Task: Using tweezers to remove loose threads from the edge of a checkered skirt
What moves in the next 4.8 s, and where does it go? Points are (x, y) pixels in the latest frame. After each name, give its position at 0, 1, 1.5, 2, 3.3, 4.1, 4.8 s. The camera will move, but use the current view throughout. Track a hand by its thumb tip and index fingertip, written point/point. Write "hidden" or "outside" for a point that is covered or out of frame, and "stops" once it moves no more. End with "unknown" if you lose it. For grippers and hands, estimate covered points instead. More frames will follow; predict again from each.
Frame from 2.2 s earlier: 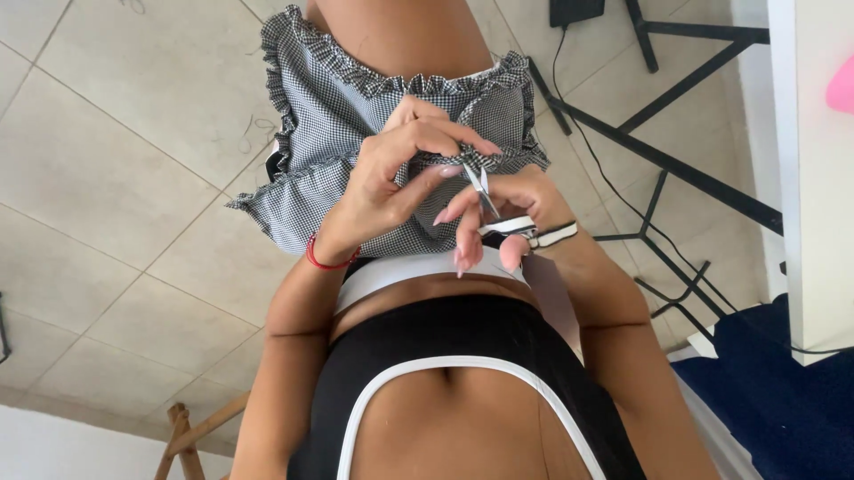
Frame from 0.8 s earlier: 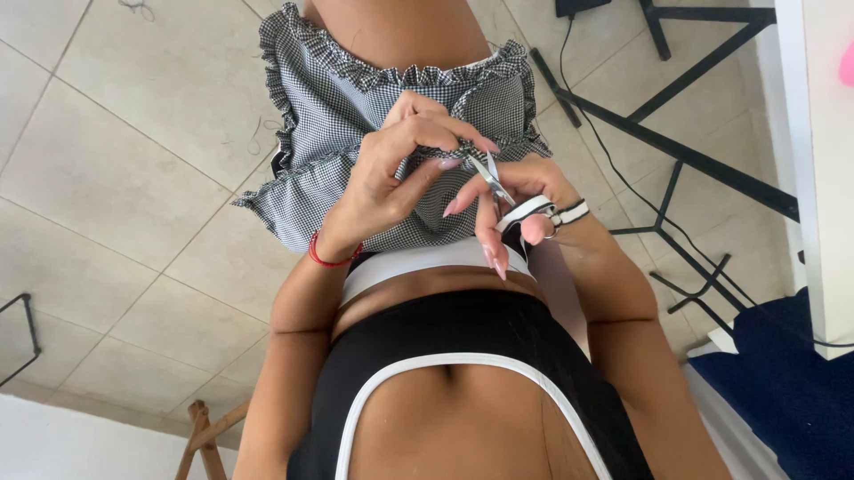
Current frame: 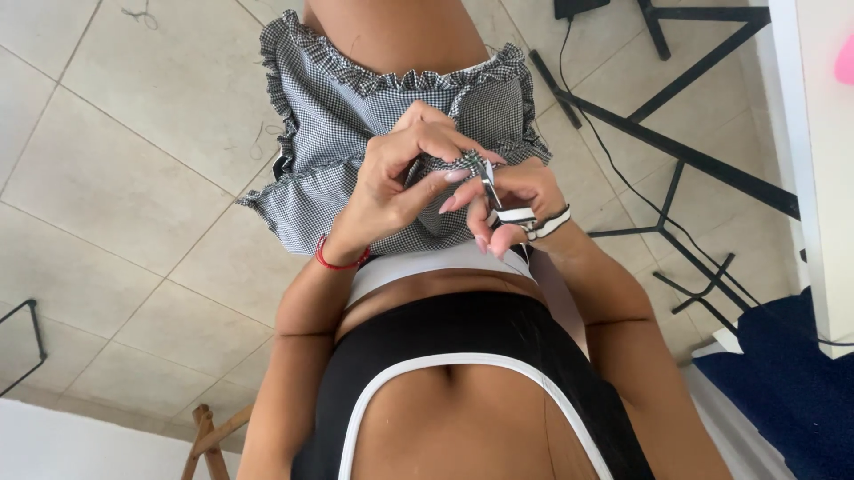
left hand: (461, 163)/(454, 177) (465, 168)/(461, 159) (468, 170)/(465, 158) (457, 172)/(463, 163) (456, 176)/(464, 164) (456, 173)/(461, 160) (458, 179)/(467, 167)
right hand: (498, 247)/(453, 208) (522, 254)/(458, 209) (513, 243)/(455, 204) (509, 243)/(469, 197) (505, 246)/(462, 208) (489, 250)/(468, 217) (490, 249)/(465, 217)

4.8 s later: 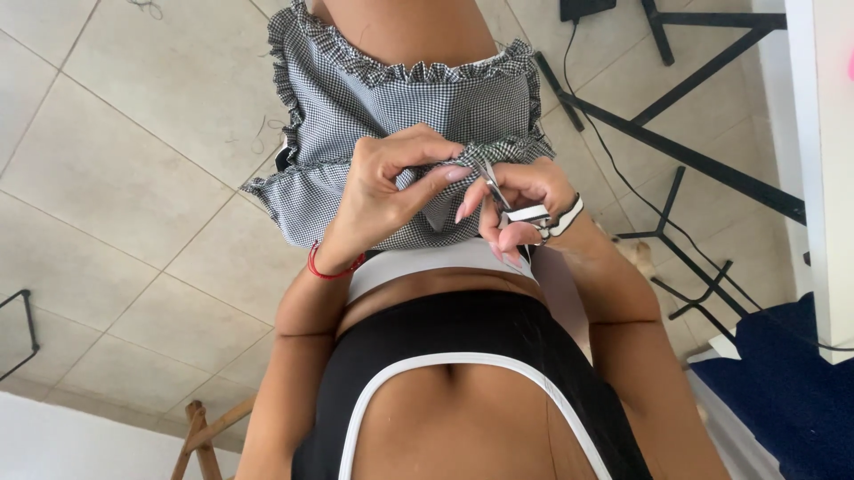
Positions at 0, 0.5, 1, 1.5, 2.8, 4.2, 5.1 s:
small scissors with striped ribbon: (503, 201) (509, 206) (509, 202) (507, 205) (529, 181) (508, 199) (502, 205)
left hand: (462, 173)/(471, 161) (463, 174)/(472, 164) (464, 174)/(473, 164) (462, 175)/(470, 163) (459, 182)/(472, 156) (464, 181)/(473, 168) (458, 177)/(455, 152)
right hand: (492, 245)/(468, 212) (506, 255)/(471, 221) (509, 249)/(469, 211) (501, 250)/(471, 216) (526, 222)/(490, 190) (495, 244)/(471, 209) (504, 255)/(473, 225)

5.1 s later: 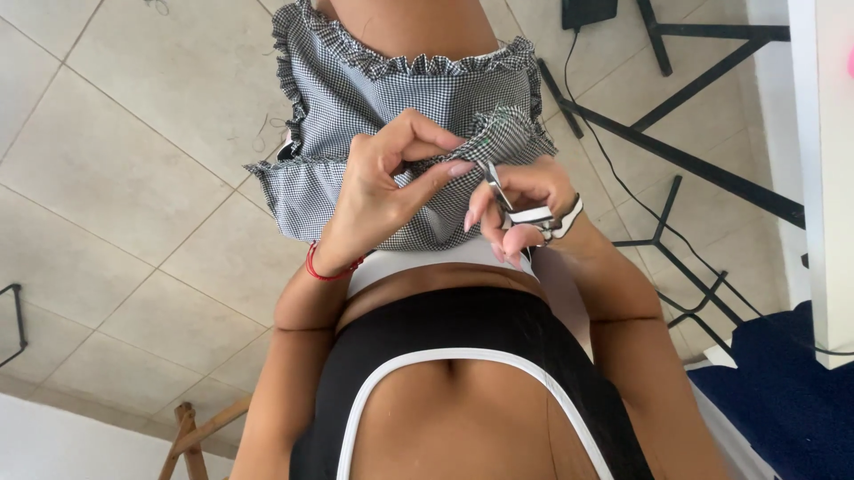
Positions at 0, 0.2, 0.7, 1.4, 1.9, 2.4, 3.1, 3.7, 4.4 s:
small scissors with striped ribbon: (503, 200) (500, 197) (499, 195) (504, 188) (534, 175) (508, 191) (515, 189) (519, 203) (506, 196)
left hand: (461, 169)/(458, 143) (454, 157)/(465, 145) (455, 146)/(468, 141) (458, 168)/(467, 155) (454, 166)/(465, 156) (454, 162)/(470, 145) (455, 168)/(471, 149) (456, 171)/(469, 154) (454, 164)/(468, 152)
right hand: (504, 250)/(473, 220) (496, 243)/(468, 217) (500, 240)/(462, 211) (490, 236)/(470, 203) (508, 214)/(493, 188) (509, 242)/(476, 213) (510, 237)/(480, 206) (513, 254)/(481, 220) (504, 242)/(477, 221)

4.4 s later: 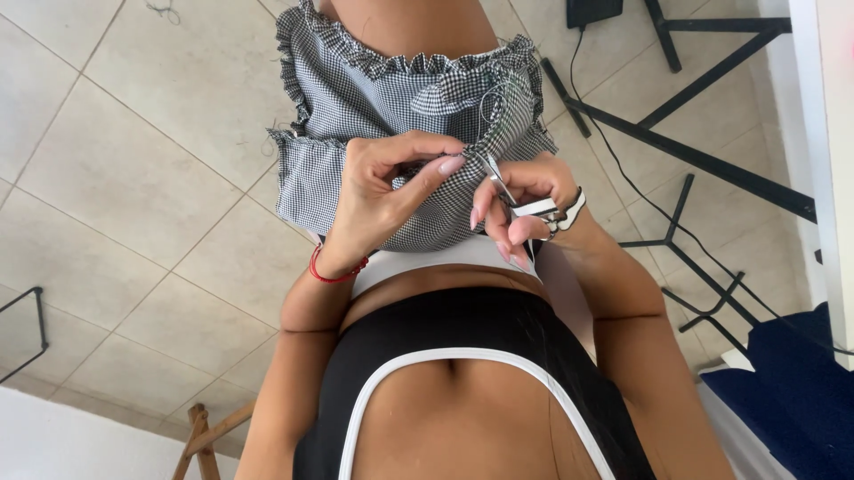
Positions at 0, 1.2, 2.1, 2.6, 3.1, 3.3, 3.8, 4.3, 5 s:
black-and-white checkered ruffled skirt: (403, 131) (405, 128) (420, 134) (430, 117) (416, 106) (403, 103) (403, 93) (397, 104) (395, 84)
small scissors with striped ribbon: (506, 193) (497, 198) (564, 177) hidden hidden hidden hidden hidden hidden
metal tweezers: hidden hidden hidden hidden hidden hidden hidden (502, 32) (489, 19)
left hand: (452, 161)/(466, 149) (446, 158)/(459, 155) (422, 116)/(429, 118) outside (359, 85)/(367, 61) (376, 55)/(353, 22) (435, 1)/(395, 6) (426, 31)/(412, 11) outside
right hand: (503, 240)/(477, 219) (496, 250)/(474, 221) (501, 180)/(532, 113) (518, 52)/outside (572, 22)/outside outside outside (521, 9)/(473, 37) (454, 25)/(457, 21)

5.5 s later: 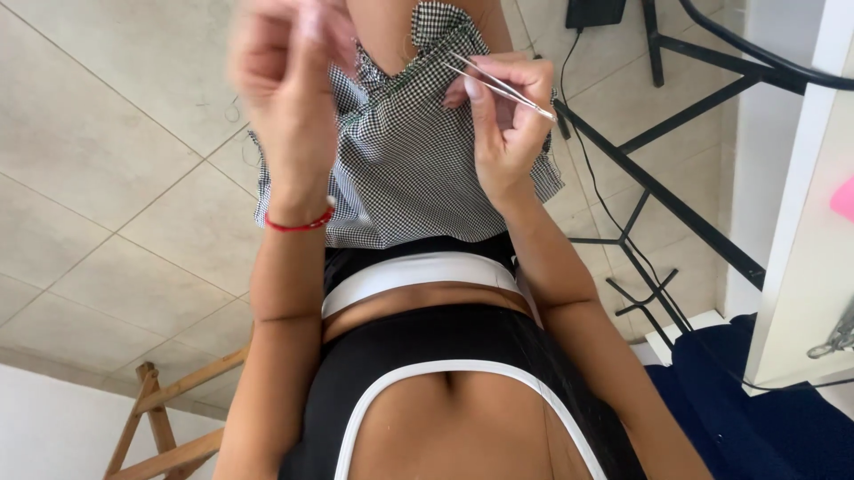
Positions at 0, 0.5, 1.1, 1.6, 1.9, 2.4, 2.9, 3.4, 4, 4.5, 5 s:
black-and-white checkered ruffled skirt: (407, 147) (414, 144) (415, 147) (417, 148) (417, 147) (418, 147) (419, 148) (425, 146) stops
metal tweezers: (503, 88) (503, 80) (560, 82) (513, 74) (603, 56) (519, 66) (623, 46) (630, 17) (521, 83) (519, 84) (513, 95)
left hand: (313, 13)/(323, 26) (438, 60)/(434, 51) (428, 56)/(432, 53) (438, 59)/(440, 57) (432, 58)/(436, 55) (432, 55)/(441, 43) (430, 53)/(441, 33) (443, 57)/(443, 57) (453, 38)/(454, 57) (455, 36)/(448, 68) (453, 38)/(449, 67)
right hand: (475, 78)/(485, 69) (484, 72)/(485, 62) (547, 68)/(549, 58) (489, 67)/(493, 62) (579, 34)/(576, 45) (496, 55)/(495, 44) (597, 19)/(541, 35) outside (502, 73)/(503, 59) (504, 71)/(501, 61) (496, 80)/(494, 65)

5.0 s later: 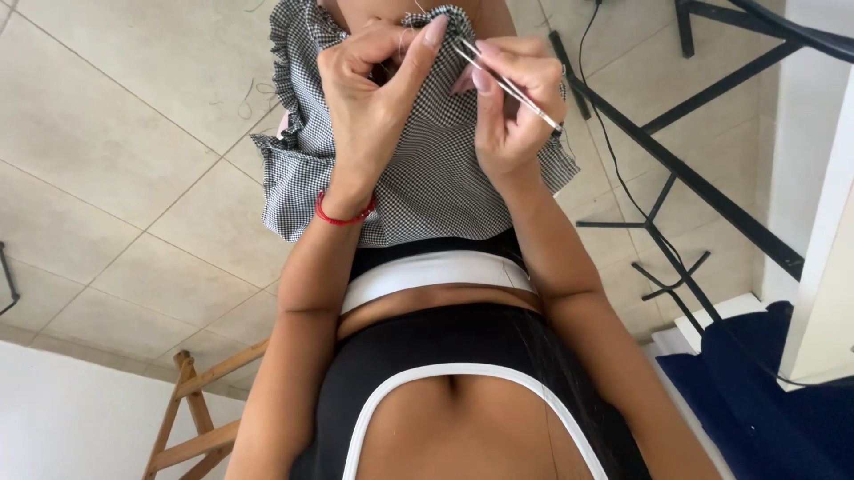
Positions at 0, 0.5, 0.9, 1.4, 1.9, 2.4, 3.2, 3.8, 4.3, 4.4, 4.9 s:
metal tweezers: (508, 85) (518, 74) (556, 82) (552, 61) (513, 79) (578, 47) (511, 75) (658, 22) (571, 27) (578, 22) (525, 46)
left hand: (441, 28)/(440, 58) (444, 26)/(440, 66) (442, 26)/(434, 73) (439, 24)/(424, 81) (444, 27)/(440, 68) (441, 27)/(433, 74) (445, 25)/(449, 53) (459, 37)/(458, 57) (461, 73)/(439, 50) (455, 60)/(436, 44) (435, 22)/(436, 27)
right hand: (488, 71)/(487, 54) (499, 61)/(495, 51) (542, 66)/(563, 43) (537, 43)/(536, 46) (491, 64)/(490, 48) (559, 41)/(563, 29) (490, 59)/(488, 44) outside outside (563, 3)/outside (506, 44)/(508, 30)

